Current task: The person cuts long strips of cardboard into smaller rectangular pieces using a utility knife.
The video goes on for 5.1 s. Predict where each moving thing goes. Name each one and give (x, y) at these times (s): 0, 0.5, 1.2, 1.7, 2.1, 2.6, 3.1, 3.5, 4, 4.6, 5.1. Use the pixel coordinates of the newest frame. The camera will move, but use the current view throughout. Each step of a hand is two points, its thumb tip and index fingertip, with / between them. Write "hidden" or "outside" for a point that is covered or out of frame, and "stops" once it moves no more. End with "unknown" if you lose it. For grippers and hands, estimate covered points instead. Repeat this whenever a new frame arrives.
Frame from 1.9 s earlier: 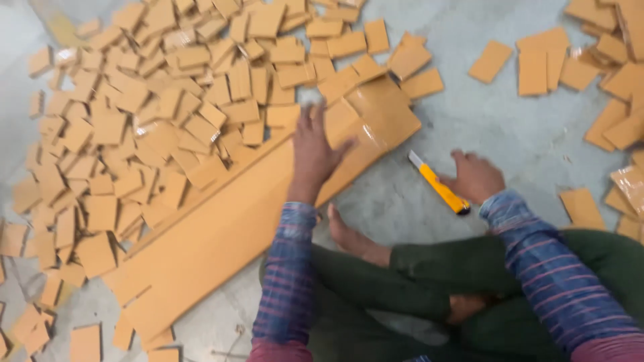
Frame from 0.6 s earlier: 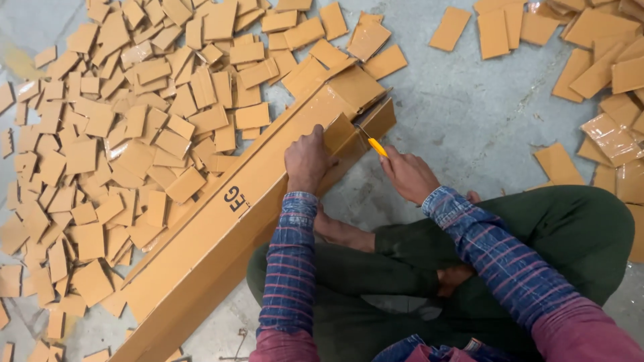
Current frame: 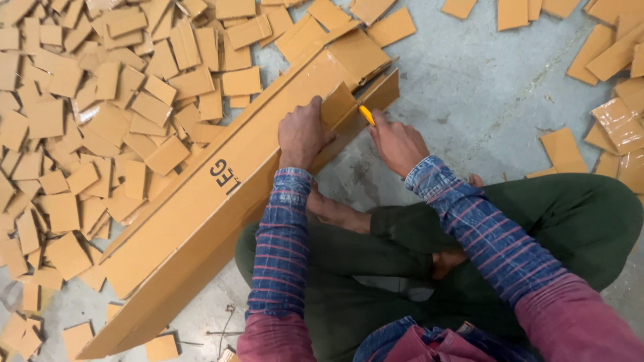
yellow utility knife: (368, 117) (373, 128) (384, 151) (408, 138) (406, 81) (423, 84) (410, 103) (401, 120) (372, 112) (362, 108) (357, 108)
long folded cardboard strip: (206, 246) (220, 238) (218, 233) (217, 243) (212, 229) (200, 228) (226, 188) (205, 236) (212, 241) (214, 231) (217, 238)
square cardboard piece: hidden hidden (393, 106) (393, 106) (390, 89) (520, 53) stops
left hand: (334, 136)/(318, 110) (333, 135)/(316, 110) (330, 136)/(310, 110) (332, 141)/(308, 84) (345, 145)/(338, 95) (329, 138)/(326, 91) (333, 112)/(328, 91) (350, 111)/(339, 95) (341, 111)/(330, 104) stops
right hand: (372, 132)/(378, 119) (376, 144)/(381, 129) (389, 164)/(394, 155) (404, 156)/(412, 144) (389, 116)/(415, 68) (426, 91)/(437, 84) (390, 123)/(401, 118) (405, 131)/(407, 122) (374, 127)/(381, 113) (366, 124)/(376, 117) (364, 123)/(374, 116)

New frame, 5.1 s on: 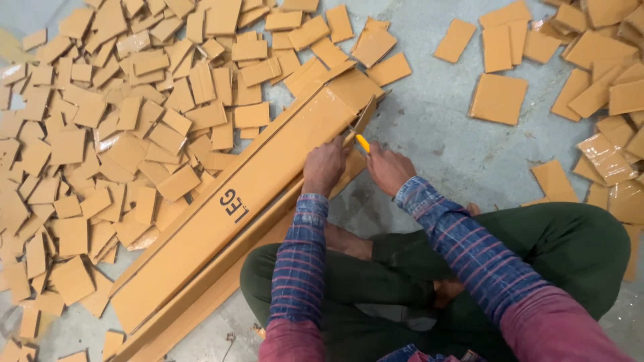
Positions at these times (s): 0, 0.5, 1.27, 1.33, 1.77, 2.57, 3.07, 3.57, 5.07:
yellow utility knife: (363, 144) (363, 142) (386, 152) (395, 147) (400, 129) (412, 86) (405, 109) (382, 100) (430, 123)
long folded cardboard strip: (229, 261) (235, 261) (291, 221) (292, 219) outside (233, 181) (239, 217) (264, 233) (239, 250)
left hand: (348, 147)/(340, 145) (348, 146)/(339, 142) (349, 174)/(324, 140) (333, 166)/(317, 138) outside (120, 251)/(103, 255) (298, 170)/(296, 157) (313, 197)/(307, 182) (307, 172)/(309, 158)
right hand: (369, 157)/(378, 151) (367, 158)/(376, 148) (383, 162)/(389, 154) (387, 156)/(394, 150) (391, 143)/(396, 145) (395, 103)/(395, 101) (390, 121)/(396, 123) (371, 122)/(367, 128) (409, 125)/(405, 131)

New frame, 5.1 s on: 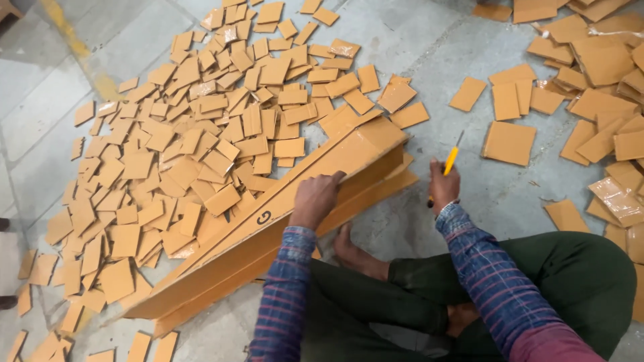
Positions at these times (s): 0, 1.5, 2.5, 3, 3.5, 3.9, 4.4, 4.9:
yellow utility knife: (450, 163) (388, 177) (373, 173) (377, 177) (378, 181) (396, 186) (391, 198) (386, 195)
left hand: (337, 185)/(340, 174) (353, 173)/(349, 165) (353, 176)/(350, 169) (356, 176)/(353, 171) (356, 177)/(353, 175) (353, 171)/(347, 153) (367, 196)/(365, 187) (372, 196)/(364, 181)
right hand: (430, 163)/(427, 169) (394, 193)/(398, 179) (382, 190)/(381, 170) (386, 196)/(387, 175) (389, 200)/(389, 182) (403, 204)/(403, 184) (400, 217)/(400, 197) (395, 218)/(397, 193)

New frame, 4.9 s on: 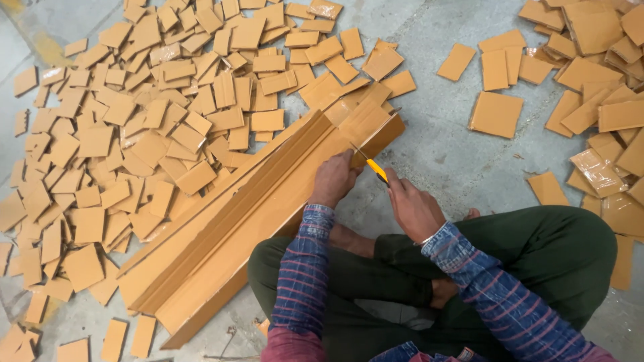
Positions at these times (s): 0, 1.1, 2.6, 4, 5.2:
yellow utility knife: (377, 170) (377, 176) (419, 130) (516, 85) (360, 130)
long folded cardboard strip: (264, 221) (239, 208) (245, 221) (244, 196) (251, 217)
small rectangular cardboard piece: hidden hidden (381, 149) (443, 72) (443, 72)
left hand: (361, 170)/(352, 154) (359, 172)/(356, 164) (359, 174)/(354, 161) (340, 135)/(340, 124) (358, 151)/(334, 125)
right hand: (387, 194)/(389, 167) (384, 194)/(384, 175) (400, 146)/(419, 143) (526, 89)/(514, 90) (371, 144)/(363, 127)

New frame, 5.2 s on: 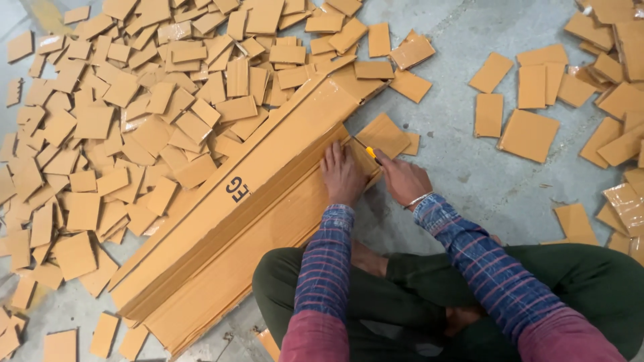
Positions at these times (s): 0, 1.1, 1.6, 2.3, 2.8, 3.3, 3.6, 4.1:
yellow utility knife: (372, 154) (374, 170) (369, 170) (383, 185) (372, 182) (365, 176) (363, 173) (357, 172)
long folded cardboard strip: (247, 241) (244, 285) (240, 284) (237, 290) (243, 284) stops
square cardboard piece: (383, 136) (365, 134) (349, 129) (347, 196) stops
left hand: (367, 172)/(343, 142) (332, 159)/(331, 156) (330, 158)/(329, 159) (331, 173)/(329, 170) (336, 173)/(333, 171) stops
right hand: (383, 171)/(376, 151) (376, 183)/(372, 159) (376, 184)/(377, 167) (387, 200)/(387, 187) (378, 199)/(379, 178) (372, 193)/(373, 174) (369, 190)/(371, 171) (364, 189)/(366, 170)

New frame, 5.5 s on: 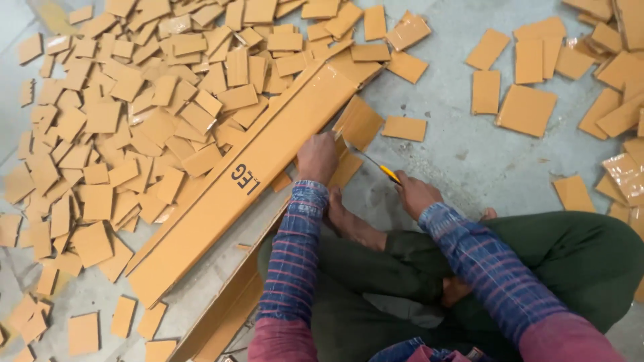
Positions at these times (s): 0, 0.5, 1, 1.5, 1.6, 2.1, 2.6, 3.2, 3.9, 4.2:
yellow utility knife: (390, 175) (430, 152) (417, 157) (432, 132) (426, 120) (440, 113) (549, 103) (452, 143) (430, 153) (425, 156)
long folded cardboard strip: (252, 266) (239, 253) outside outside stops
long cardboard strip marked LEG: (254, 168) (254, 168) (254, 168) (254, 168) (273, 160) (269, 173) (272, 191) (297, 205) (294, 199) (294, 200)
square cardboard piece: (358, 123) (358, 123) (358, 123) (358, 123) (358, 123) (426, 135) (576, 128) stops
left hand: (329, 144)/(330, 145) (274, 159)/(275, 150) (471, 23)/(470, 19) (370, 83)/(350, 46) (342, 125)/(314, 82) (316, 146)/(280, 116) (313, 165)/(286, 135) (396, 166)/(393, 147) (401, 149)/(400, 146) (400, 148)/(398, 145)
right hand: (396, 188)/(396, 176) (420, 166)/(427, 166) (417, 164)/(421, 163) (424, 145)/(429, 139) (413, 132)/(421, 133) (434, 131)/(451, 113) (529, 112)/(546, 111) (450, 152)/(455, 141) (433, 165)/(440, 157) (428, 168)/(435, 160)

